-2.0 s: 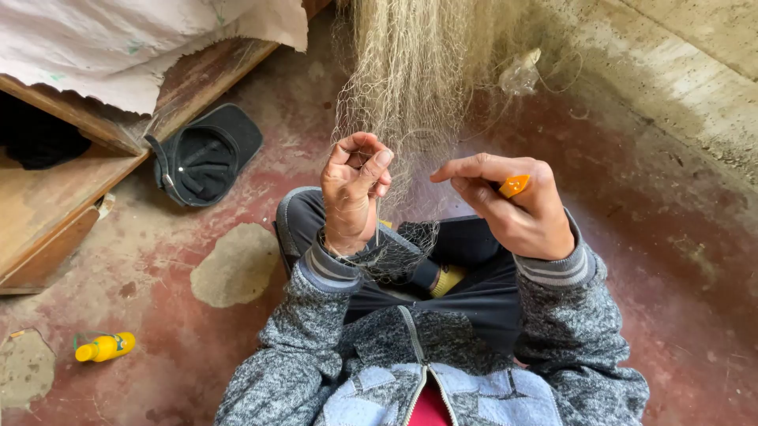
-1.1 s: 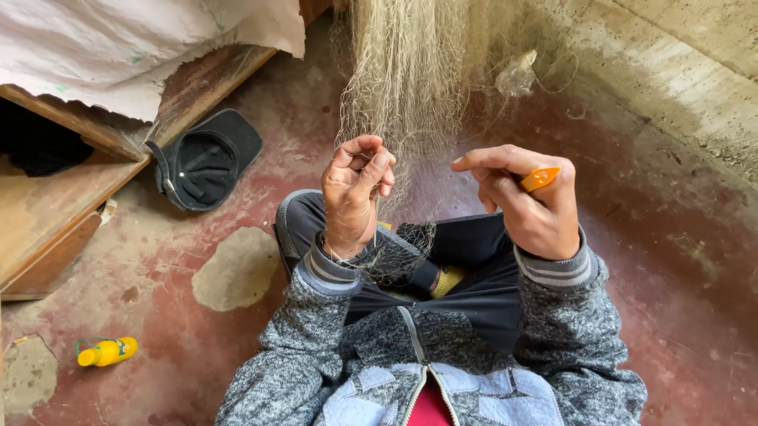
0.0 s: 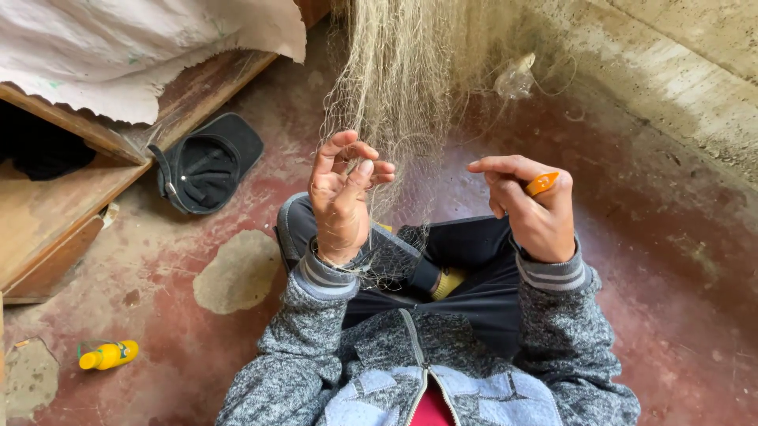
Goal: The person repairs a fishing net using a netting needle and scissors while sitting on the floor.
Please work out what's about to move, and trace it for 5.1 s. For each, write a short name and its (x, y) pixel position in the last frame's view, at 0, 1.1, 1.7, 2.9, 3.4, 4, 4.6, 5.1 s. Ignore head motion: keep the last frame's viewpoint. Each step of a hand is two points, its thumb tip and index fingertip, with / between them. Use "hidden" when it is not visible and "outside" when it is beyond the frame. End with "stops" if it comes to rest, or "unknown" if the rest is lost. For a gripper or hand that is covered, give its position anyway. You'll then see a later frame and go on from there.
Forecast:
yellow-orange netting needle: (541, 185) (393, 263) (452, 190) (417, 162) (425, 169) (402, 164) (452, 186) (510, 197)
pale fishing net: (397, 89) (409, 93) (410, 96) (413, 96) (408, 95) (402, 90) (397, 91) (395, 95)
left hand: (367, 163)/(352, 134) (406, 181)/(397, 147) (396, 167)/(388, 142) (400, 169)/(395, 145) (391, 161)/(390, 142) (389, 162)/(384, 144) (357, 158)/(370, 144) (373, 160)/(370, 144)
right hand: (493, 181)/(475, 172) (373, 244)/(356, 214) (456, 198)/(438, 165) (422, 164)/(426, 164) (416, 165)/(413, 149) (404, 164)/(393, 163) (434, 199)/(424, 180) (479, 204)/(468, 206)

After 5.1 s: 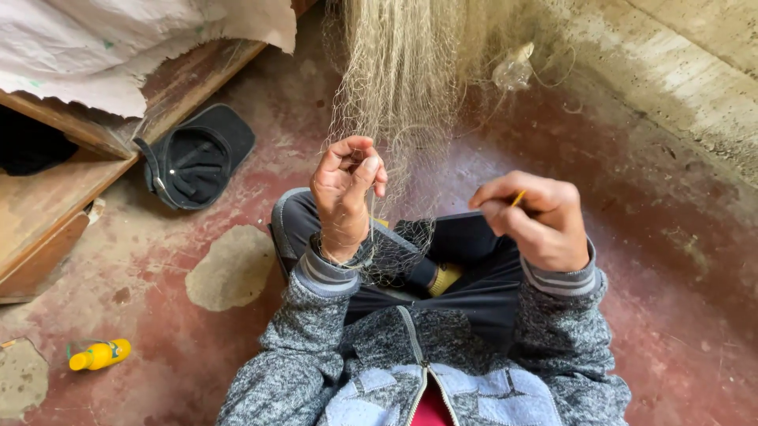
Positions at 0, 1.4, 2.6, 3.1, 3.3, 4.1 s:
yellow-orange netting needle: (518, 199) (456, 150) (380, 115) (385, 142) (385, 131) (386, 146)
pale fishing net: (397, 89) (388, 80) (374, 78) (378, 77) (381, 77) (384, 81)
left hand: (373, 158)/(370, 141) (339, 135)/(358, 125) (341, 163)/(349, 166) (342, 164)/(350, 167) (349, 166)/(357, 169) (349, 166)/(357, 169)
right hand: (485, 206)/(474, 208) (454, 136)/(437, 140) (390, 127)/(388, 82) (396, 151)/(394, 104) (394, 141)/(392, 96) (399, 152)/(399, 111)

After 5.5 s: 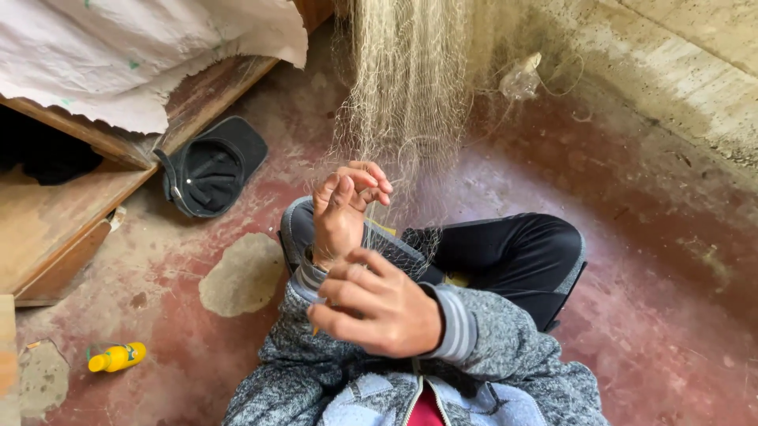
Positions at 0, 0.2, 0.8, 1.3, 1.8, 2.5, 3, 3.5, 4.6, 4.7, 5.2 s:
yellow-orange netting needle: (315, 330) (296, 360) (295, 379) (412, 210) (404, 161) (381, 171) (476, 200) (420, 230) (467, 117) (447, 105) (415, 105)
pale fishing net: (405, 95) (407, 98) (411, 101) (407, 103) (408, 96) (411, 97) (404, 92) (396, 95) (394, 94) (390, 94) (384, 93)
left hand: (348, 180)/(371, 190) (363, 191)/(376, 192) (384, 195)/(385, 192) (368, 186)/(375, 191) (369, 185)/(377, 190) (369, 183)/(380, 185) (356, 176)/(371, 183) (356, 181)/(369, 192) (360, 190)/(374, 204) (359, 188)/(372, 202) (352, 188)/(365, 204)
right hand: (326, 326)/(316, 310) (296, 364)/(286, 349) (320, 370)/(284, 365) (440, 221)/(404, 200) (401, 158)/(391, 153) (387, 168)/(377, 158) (471, 209)/(467, 206) (412, 233)/(395, 222) (446, 121)/(439, 112) (427, 110)/(419, 100) (396, 112)/(389, 104)

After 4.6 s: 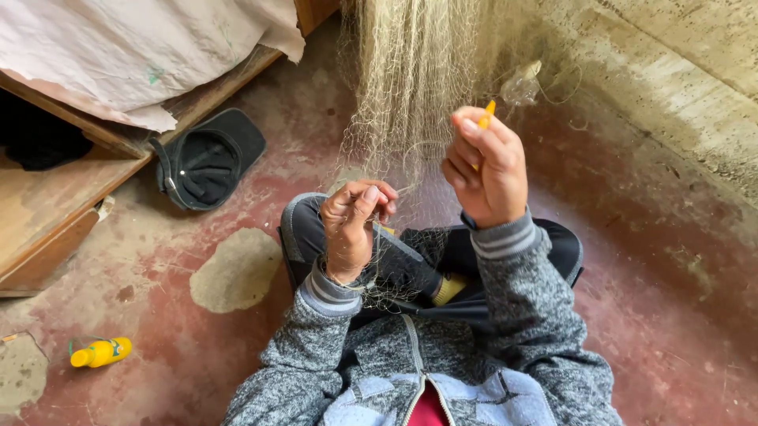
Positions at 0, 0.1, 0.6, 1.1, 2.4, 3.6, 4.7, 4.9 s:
yellow-orange netting needle: (484, 121) (466, 108) (433, 106) (436, 121) (513, 137) (384, 292) (486, 218) (439, 194)
left hand: (372, 189)/(385, 205) (371, 188)/(384, 202) (364, 187)/(376, 204) (369, 191)/(379, 210) (369, 190)/(379, 210) (372, 190)/(373, 187) (348, 186)/(357, 183) (347, 181)/(355, 179)
right hand: (463, 124)/(456, 115) (444, 112)/(437, 102) (414, 113)/(407, 104) (412, 131)/(411, 134) (485, 150)/(470, 157) (385, 289)/(364, 244) (468, 206)/(453, 208) (440, 195)/(427, 194)

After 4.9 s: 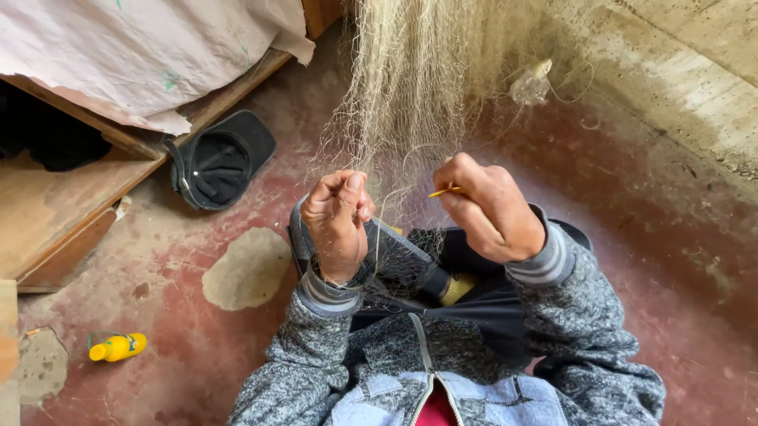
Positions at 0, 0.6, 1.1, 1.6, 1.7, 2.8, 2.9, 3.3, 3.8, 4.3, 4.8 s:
yellow-orange netting needle: (444, 192) (386, 172) (389, 172) (395, 179) (404, 182) (427, 183) (436, 166) (466, 189) (446, 135) (441, 126) (498, 233)
pale fishing net: (409, 95) (398, 92) (403, 94) (405, 96) (408, 96) (408, 100) (407, 100) (396, 101) (398, 103) (388, 105) (396, 105)
left hand: (354, 180)/(361, 177) (362, 186)/(368, 182) (367, 192)/(372, 189) (361, 188)/(372, 189) (362, 184)/(375, 188) (372, 183)/(377, 170) (370, 182)/(377, 171) (356, 179)/(364, 174) (369, 188)/(377, 184) (366, 189)/(374, 186) (380, 180)/(387, 178)
right hand: (445, 192)/(432, 192) (395, 171)/(382, 166) (395, 168)/(387, 165) (391, 178)/(381, 171) (390, 180)/(387, 169) (425, 185)/(408, 179) (427, 171)/(413, 162) (445, 187)/(436, 180) (428, 129)/(414, 125) (419, 117)/(408, 113) (467, 216)/(457, 216)

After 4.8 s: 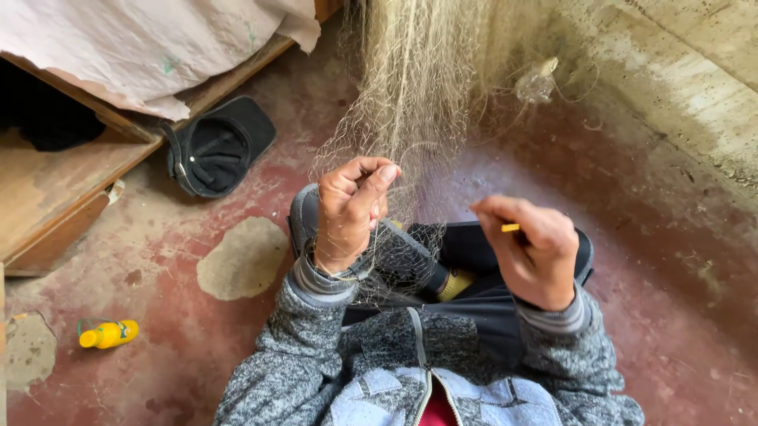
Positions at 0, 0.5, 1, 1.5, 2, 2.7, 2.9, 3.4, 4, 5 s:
yellow-orange netting needle: (510, 228) (486, 277) (467, 200) (473, 204) (467, 209) (416, 318) (401, 321) (490, 247) (443, 207) (404, 199)
pale fishing net: (411, 92) (428, 94) (424, 85) (429, 86) (437, 90) (414, 98) stops
left hand: (390, 169)/(398, 168) (399, 174)/(409, 177) (367, 161)/(385, 151) (368, 170)/(380, 172) (328, 195)/(378, 173) (384, 217)/(375, 190) (405, 217)/(386, 191) (372, 197)/(363, 181) (370, 200)/(364, 181) (365, 207)/(373, 191)
right hand: (479, 210)/(469, 210) (450, 269)/(443, 274) (434, 201)/(433, 203) (443, 204)/(443, 208) (437, 206)/(435, 210) (394, 302)/(398, 286) (382, 305)/(384, 291) (486, 250)/(456, 220) (456, 193)/(421, 178) (409, 203)/(407, 180)

